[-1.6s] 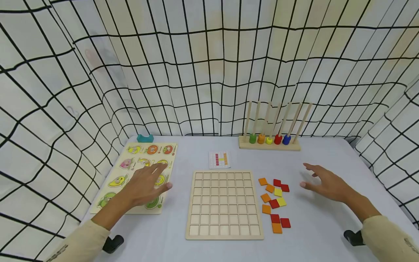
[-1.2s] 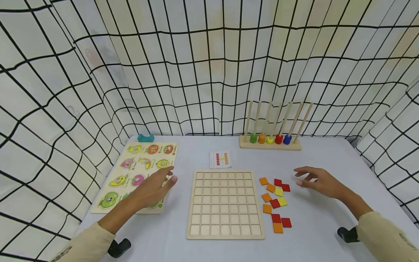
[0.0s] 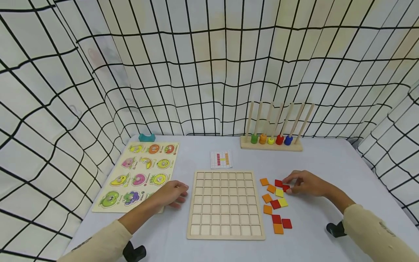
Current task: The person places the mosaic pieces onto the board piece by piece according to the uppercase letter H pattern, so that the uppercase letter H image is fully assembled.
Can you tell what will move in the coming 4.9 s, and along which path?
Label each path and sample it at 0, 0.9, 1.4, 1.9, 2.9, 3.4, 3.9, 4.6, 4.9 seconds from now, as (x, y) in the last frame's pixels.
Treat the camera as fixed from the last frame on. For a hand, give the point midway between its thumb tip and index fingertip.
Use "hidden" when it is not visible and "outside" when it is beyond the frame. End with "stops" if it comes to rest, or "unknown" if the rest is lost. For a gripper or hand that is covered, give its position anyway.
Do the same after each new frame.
red square mosaic tile: (286, 188) (287, 187) (285, 184) (282, 182) (262, 181) (250, 180) (240, 182) (229, 181) (226, 180)
left hand: (180, 187) (184, 190) (185, 191) (186, 192) (186, 196) stops
right hand: (275, 186) (275, 187) (272, 185) (269, 183) (251, 183) (241, 180) (231, 182) (220, 182) (217, 181)

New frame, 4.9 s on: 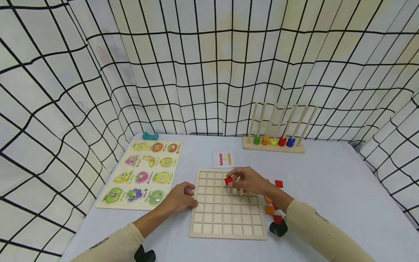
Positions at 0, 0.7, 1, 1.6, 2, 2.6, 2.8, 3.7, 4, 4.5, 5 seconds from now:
red square mosaic tile: (228, 180) (227, 178) (224, 178) (221, 180) stops
right hand: (220, 180) (218, 179) (215, 179) (212, 181) (211, 181) (210, 182) (210, 182) (210, 182) (210, 182) (211, 180) (221, 176)

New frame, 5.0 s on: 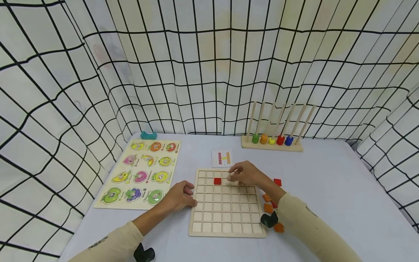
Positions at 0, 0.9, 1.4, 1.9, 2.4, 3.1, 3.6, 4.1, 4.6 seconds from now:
red square mosaic tile: (278, 182) (278, 182) (278, 182) (278, 182) (278, 182) (278, 180) (277, 179) (273, 177) (266, 177)
right hand: (220, 175) (243, 170) (258, 173) (267, 175) (267, 180) (265, 180) (264, 180) (260, 179) (253, 179)

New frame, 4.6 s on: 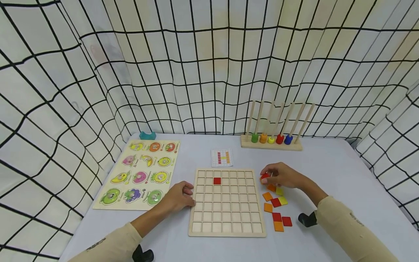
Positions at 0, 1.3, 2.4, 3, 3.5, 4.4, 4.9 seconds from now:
red square mosaic tile: (265, 176) (245, 186) (227, 189) (225, 189) (224, 188) (218, 188) (217, 188)
right hand: (253, 178) (234, 188) (218, 189) (217, 189) (215, 188) (210, 189) (209, 188)

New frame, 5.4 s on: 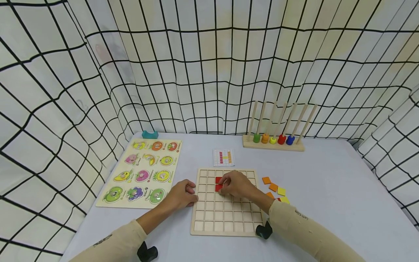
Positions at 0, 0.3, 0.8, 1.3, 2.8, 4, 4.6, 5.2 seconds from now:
right hand: (211, 188) (211, 188) (213, 187) (232, 183) (267, 200) (265, 201) (265, 202) (262, 198)

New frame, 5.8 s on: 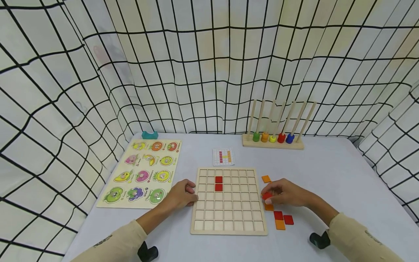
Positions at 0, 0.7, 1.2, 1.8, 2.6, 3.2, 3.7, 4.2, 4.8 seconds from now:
red square mosaic tile: (266, 196) (256, 192) (245, 192) (234, 193) (226, 193) (221, 196) stops
right hand: (255, 197) (246, 191) (236, 191) (226, 192) (217, 193) (212, 197) stops

